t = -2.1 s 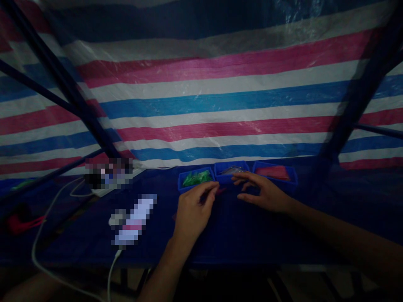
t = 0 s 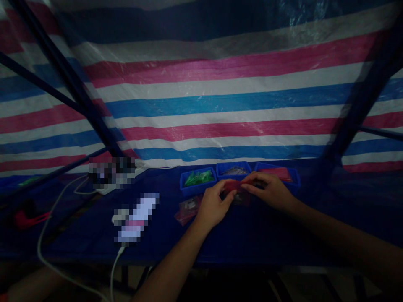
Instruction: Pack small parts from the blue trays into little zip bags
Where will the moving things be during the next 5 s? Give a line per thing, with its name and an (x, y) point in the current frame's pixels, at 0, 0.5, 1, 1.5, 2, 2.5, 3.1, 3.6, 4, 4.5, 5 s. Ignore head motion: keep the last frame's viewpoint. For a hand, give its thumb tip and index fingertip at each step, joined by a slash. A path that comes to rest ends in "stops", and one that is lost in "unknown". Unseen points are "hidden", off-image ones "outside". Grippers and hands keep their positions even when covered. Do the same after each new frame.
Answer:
small pink zip bag: (237, 192) (236, 189) (237, 190) (236, 188) (239, 193) (232, 192) (234, 188) (237, 188) (279, 147) (264, 170) hidden
small pink zip bag: (188, 210) (188, 210) (188, 210) (188, 210) (188, 210) (188, 210) (188, 210) (188, 210) (188, 210) (194, 207) (200, 204)
left hand: (236, 192)/(238, 184) (245, 199)/(243, 184) (233, 190)/(231, 171) (236, 197)/(233, 178) (247, 204)/(244, 188) (232, 199)/(229, 177) (230, 191)/(222, 173) (230, 190)/(222, 170) (230, 193)/(228, 175) (210, 204)/(211, 198) (204, 210)/(205, 204)
right hand: (244, 187)/(243, 185) (243, 188)/(240, 186) (244, 186)/(242, 178) (243, 188)/(241, 178) (243, 190)/(239, 183) (240, 189)/(237, 173) (242, 186)/(238, 165) (244, 191)/(241, 188) (279, 149)/(284, 140) (262, 167)/(269, 171) (250, 178)/(247, 167)

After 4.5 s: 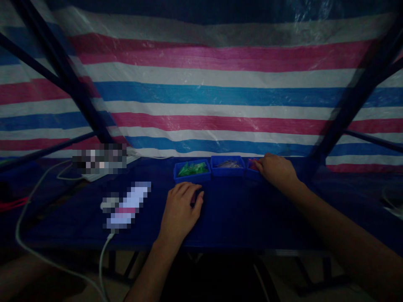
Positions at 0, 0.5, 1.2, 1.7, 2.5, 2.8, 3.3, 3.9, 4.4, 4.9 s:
small pink zip bag: (186, 197) (192, 195) (232, 175) (231, 179) (228, 179) (231, 176) (226, 178) (238, 179) (229, 177) (227, 178)
left hand: (202, 195)/(203, 189) (196, 200)/(196, 195) (230, 171)/(234, 172) (227, 176)/(229, 178) (225, 177)/(225, 169) (229, 182)/(226, 169) (229, 181)/(232, 181) (227, 181)/(227, 170) (226, 181)/(229, 179) (231, 187)/(228, 175)
right hand: (253, 162)/(260, 167) (242, 171)/(239, 162) (235, 180)/(235, 168) (235, 177)/(237, 167) (233, 180)/(232, 175) (235, 174)/(238, 173) (236, 178)/(234, 168) (236, 172)/(240, 168) (239, 173)/(240, 163) (236, 176)/(235, 164)

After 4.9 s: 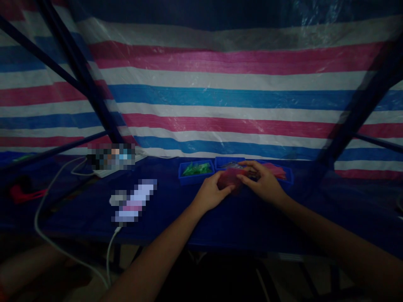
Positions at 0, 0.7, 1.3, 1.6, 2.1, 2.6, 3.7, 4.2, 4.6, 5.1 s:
small pink zip bag: (231, 179) (233, 173) (269, 157) (265, 165) (265, 167) (264, 166) (263, 167) hidden hidden hidden
stack of pink zip bags: (275, 171) (275, 171) (275, 171) (275, 171) (275, 171) (275, 171) (275, 171) (275, 171) (265, 175) (233, 182)
blue plastic tray: (275, 174) (275, 174) (275, 174) (275, 174) (275, 174) (275, 174) (275, 174) (273, 172) (270, 179) (239, 177)
left hand: (235, 188)/(232, 176) (230, 178)/(221, 164) (227, 178)/(222, 167) (228, 179)/(224, 168) (228, 180)/(227, 172) (228, 180)/(227, 173) (232, 190)/(236, 188) (232, 191)/(234, 189) (242, 189)/(251, 182) (230, 192)/(233, 175)
right hand: (240, 177)/(239, 165) (243, 177)/(238, 172) (272, 154)/(271, 152) (269, 159)/(267, 159) (264, 177)/(260, 165) (268, 160)/(264, 159) (262, 164)/(261, 167) (286, 184)/(278, 158) (284, 189)/(270, 150) (252, 199)/(234, 153)

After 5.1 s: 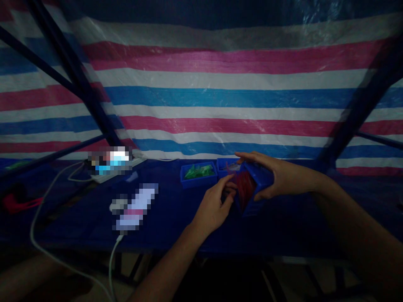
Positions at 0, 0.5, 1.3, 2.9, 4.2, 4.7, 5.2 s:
stack of pink zip bags: (243, 187) (250, 189) (247, 188) (226, 197) (215, 200) (202, 204) (199, 205)
blue plastic tray: (255, 184) (261, 186) (259, 184) (277, 146) (273, 170) (277, 171) (277, 171)
left hand: (234, 194)/(237, 177) (243, 189)/(238, 159) (245, 185)/(250, 187) (221, 210)/(222, 192) (244, 211)/(236, 186) (227, 200)/(223, 189) (226, 199)/(221, 188)
right hand: (258, 202)/(238, 155) (267, 202)/(250, 153) (261, 199)/(250, 150) (273, 150)/(288, 126) (283, 178)/(274, 158) (251, 178)/(246, 169) (247, 175)/(241, 171)

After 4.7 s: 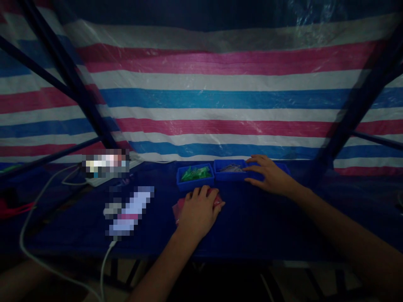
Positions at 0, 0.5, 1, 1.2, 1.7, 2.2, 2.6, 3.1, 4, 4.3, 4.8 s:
stack of pink zip bags: (198, 207) (195, 208) (191, 209) (190, 210) (188, 207) stops
blue plastic tray: (231, 169) (231, 170) (240, 171) (247, 180) (248, 185) (250, 184) (258, 184) (244, 180) (241, 185) (263, 169) (260, 165)
bunch of clear zip bags: (232, 169) (231, 168) (241, 168) (247, 179) (248, 185) (250, 186) (246, 194) (238, 211) (241, 219) (241, 210) (243, 205)
left hand: (224, 203)/(220, 191) (223, 201)/(218, 190) (217, 200)/(212, 190) (217, 200)/(211, 188) (230, 209)/(235, 201) (230, 210)/(237, 201) (224, 205)/(228, 181) (227, 220)/(237, 189) (257, 240)/(255, 207) (252, 232)/(256, 205) (258, 203)/(249, 173)
right hand: (249, 180)/(243, 170) (244, 176)/(239, 173) (264, 174)/(255, 168) (269, 183)/(260, 178) (272, 188)/(263, 181) (271, 191)/(259, 157) (264, 188)/(260, 147) (244, 191)/(256, 150) (238, 204)/(238, 159) (257, 170)/(270, 135) (260, 171)/(282, 137)

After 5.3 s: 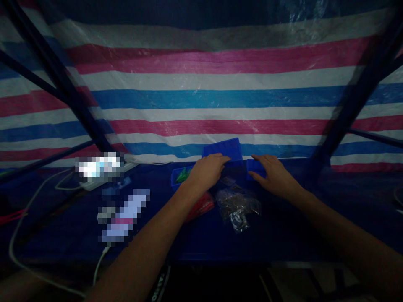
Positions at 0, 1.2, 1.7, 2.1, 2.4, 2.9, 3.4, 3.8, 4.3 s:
blue plastic tray: (222, 154) (228, 171) stops
small green parts: (184, 175) (184, 175) (184, 175) (201, 174) (200, 173) (200, 174) (196, 172) (193, 163) (238, 185)
left hand: (223, 166)/(232, 161) (217, 164)/(213, 160) (207, 175)/(203, 171) (201, 180)/(202, 173) (198, 180)/(202, 170) (197, 181)/(203, 174) (193, 177)/(201, 171) (190, 169)/(199, 164) (232, 184)/(239, 185)
right hand: (251, 172)/(251, 156) (252, 180)/(252, 175) stops

